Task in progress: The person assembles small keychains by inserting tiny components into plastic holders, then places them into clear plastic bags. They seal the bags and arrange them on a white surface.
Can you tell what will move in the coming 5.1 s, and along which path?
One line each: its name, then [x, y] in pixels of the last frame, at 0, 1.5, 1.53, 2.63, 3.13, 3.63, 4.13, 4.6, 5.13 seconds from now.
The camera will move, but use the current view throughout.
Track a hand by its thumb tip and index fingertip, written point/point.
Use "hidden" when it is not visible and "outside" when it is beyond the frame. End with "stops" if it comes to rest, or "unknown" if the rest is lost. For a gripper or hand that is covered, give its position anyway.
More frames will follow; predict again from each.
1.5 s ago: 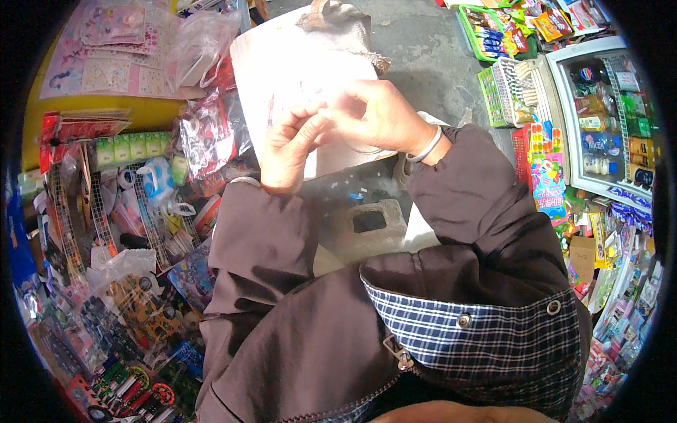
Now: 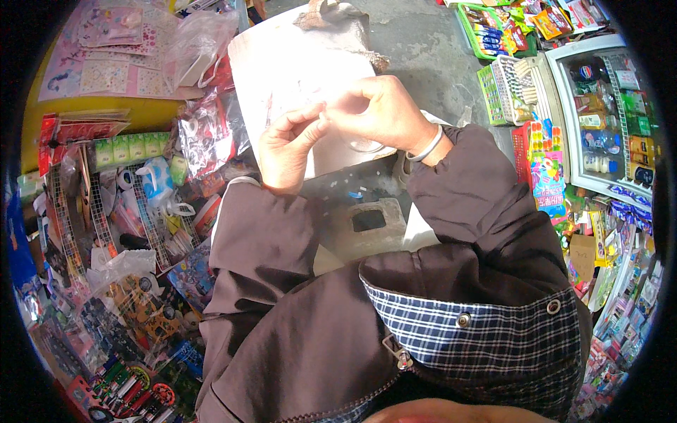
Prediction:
tiny pale toy component: [324, 110] [323, 113] [323, 113] [324, 114] [310, 102] [277, 111] [247, 122] [221, 132] [223, 129]
left hand: [323, 126]/[318, 108] [325, 127]/[320, 109] [325, 127]/[320, 109] [326, 124]/[322, 107] [312, 120]/[298, 96] [326, 128]/[307, 101] [256, 133]/[244, 119] [214, 141]/[212, 131] [220, 140]/[211, 127]
right hand: [332, 114]/[332, 109] [332, 113]/[333, 110] [332, 113]/[333, 110] [331, 114]/[336, 111] [352, 140]/[345, 138] [329, 104]/[329, 103] [338, 98]/[341, 90] [358, 110]/[354, 96] [365, 91]/[353, 81]

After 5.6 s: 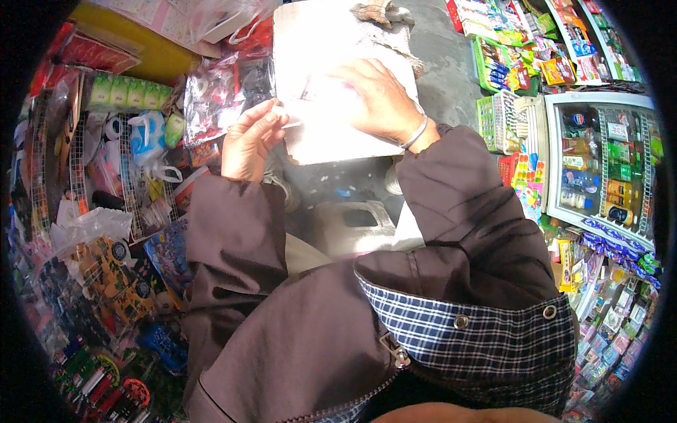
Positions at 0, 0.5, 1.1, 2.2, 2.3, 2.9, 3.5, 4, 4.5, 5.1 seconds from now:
tiny pale toy component: [280, 110] [285, 114] [299, 114] [319, 72] [322, 72] [331, 74] [326, 75] [330, 77] stops
left hand: [272, 115]/[273, 103] [279, 121]/[281, 109] [294, 120]/[296, 110] [316, 77]/[314, 72] [317, 76]/[315, 71] [316, 76]/[312, 75] [312, 75]/[300, 66] [318, 74]/[304, 62] stops
right hand: [338, 109]/[331, 74] [346, 105]/[328, 71] [344, 100]/[330, 75] [356, 68]/[363, 64] [357, 68]/[363, 64] [355, 70]/[362, 66] [355, 73]/[361, 67] [352, 73]/[360, 67] [354, 74]/[362, 68] [356, 77]/[361, 72]

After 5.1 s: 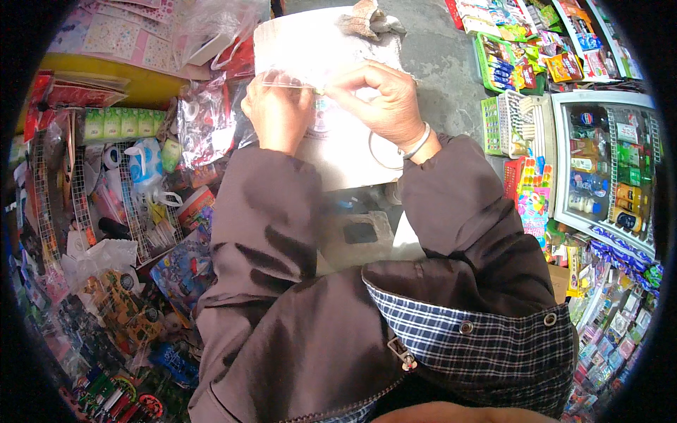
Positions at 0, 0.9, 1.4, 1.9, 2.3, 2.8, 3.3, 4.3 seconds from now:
pink toy makeup blister pack: [319, 97] [313, 100] [320, 97] [320, 98] [323, 96] [324, 96] [326, 94] [333, 93]
left hand: [305, 87]/[290, 79] [269, 97]/[265, 96] [285, 108]/[273, 99] [286, 112]/[272, 103] [290, 112]/[270, 105] [291, 115]/[274, 108] [284, 106]/[273, 97] [302, 105]/[312, 91]
right hand: [335, 94]/[340, 88] [343, 135]/[335, 132] [341, 139]/[334, 134] [345, 139]/[339, 132] [369, 97]/[372, 80] [361, 90]/[359, 87] [358, 99]/[353, 89] [365, 95]/[359, 90]

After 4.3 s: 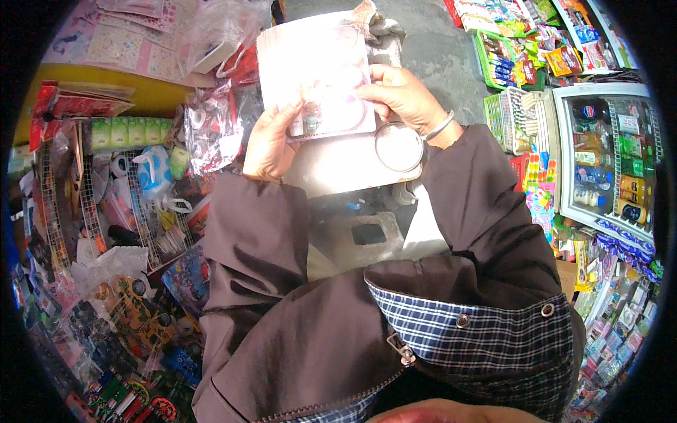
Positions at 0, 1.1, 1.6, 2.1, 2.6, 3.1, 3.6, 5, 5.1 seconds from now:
pink toy makeup blister pack: [326, 89] [327, 92] [325, 91] [327, 95] [328, 95] [326, 93] [303, 89] [333, 104] [334, 102]
left hand: [297, 101]/[306, 88] [302, 105]/[301, 87] [303, 105]/[301, 87] [305, 111]/[303, 93] [306, 113]/[305, 95] [315, 112]/[310, 92] [295, 104]/[291, 89] [282, 106]/[299, 101] [235, 111]/[254, 105]
right hand: [355, 88]/[351, 85] [352, 87]/[358, 103] [350, 91]/[349, 100] [350, 95]/[353, 106] [352, 98]/[353, 107] [355, 100]/[354, 107] [396, 131]/[394, 113] [364, 103]/[352, 99] [362, 104]/[349, 99]

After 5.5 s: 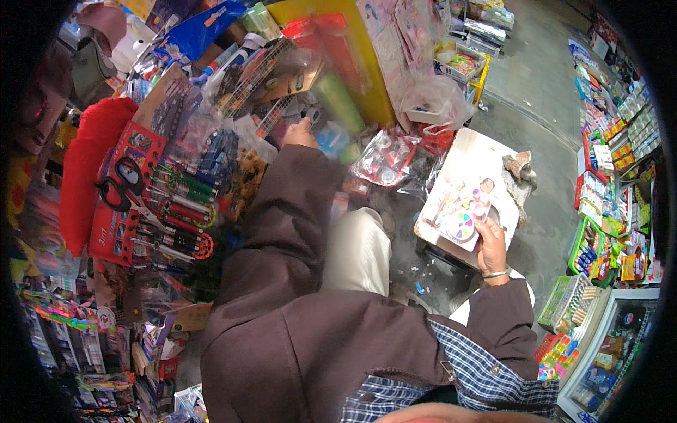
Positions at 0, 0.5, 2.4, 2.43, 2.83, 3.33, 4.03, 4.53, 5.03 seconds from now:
pink toy makeup blister pack: [463, 209] [463, 214] [476, 204] [475, 201] [478, 203] [529, 245] [526, 248] [516, 242] [508, 245]
black stapler: hidden hidden [278, 142] [279, 142] [314, 148] [481, 267] [483, 246] hidden hidden
left hand: [308, 120]/[306, 122] [341, 141]/[334, 149] [288, 155]/[275, 153] [288, 155]/[274, 153] [318, 147]/[304, 142] [471, 247]/[465, 245] [479, 232]/[470, 225] [487, 229]/[479, 219] [460, 211]/[466, 206]
right hand: [477, 221]/[471, 215] [480, 224]/[473, 216] [486, 221]/[480, 217] [484, 218]/[477, 214] [490, 219]/[482, 213] [532, 262]/[528, 255] [531, 267]/[528, 258] [525, 261]/[521, 254] [517, 262]/[512, 255]

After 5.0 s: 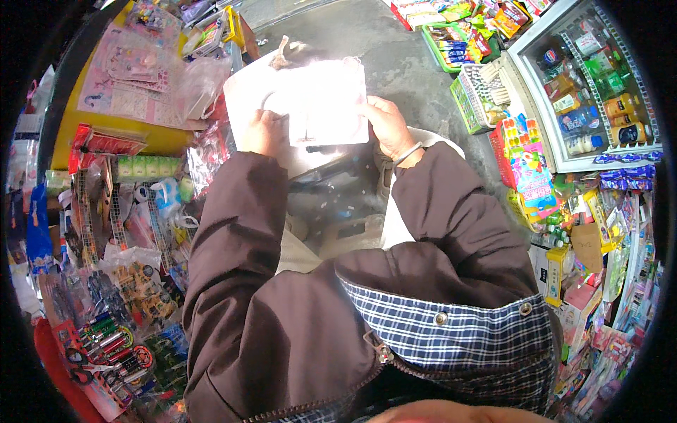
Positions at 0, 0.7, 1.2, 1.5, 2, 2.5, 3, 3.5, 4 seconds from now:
pink toy makeup blister pack: [329, 104] [297, 147] [262, 174] [249, 171] [257, 174] [260, 180] [261, 178] stops
black stapler: hidden hidden [303, 122] [308, 115] [291, 150] [283, 158] [272, 162] hidden hidden
left hand: [276, 126]/[277, 119] [281, 159]/[285, 144] [259, 184]/[258, 171] [245, 185]/[247, 172] [253, 184]/[256, 174] [257, 187]/[258, 176] [259, 185]/[261, 173] [260, 183]/[264, 172] [263, 185]/[267, 173]
right hand: [355, 107]/[346, 107] [319, 138]/[310, 137] [318, 127]/[325, 121] [302, 127]/[317, 96] [306, 153]/[293, 138] [299, 157]/[282, 145] [273, 149]/[276, 142] [257, 139]/[272, 140] [259, 142]/[275, 145]

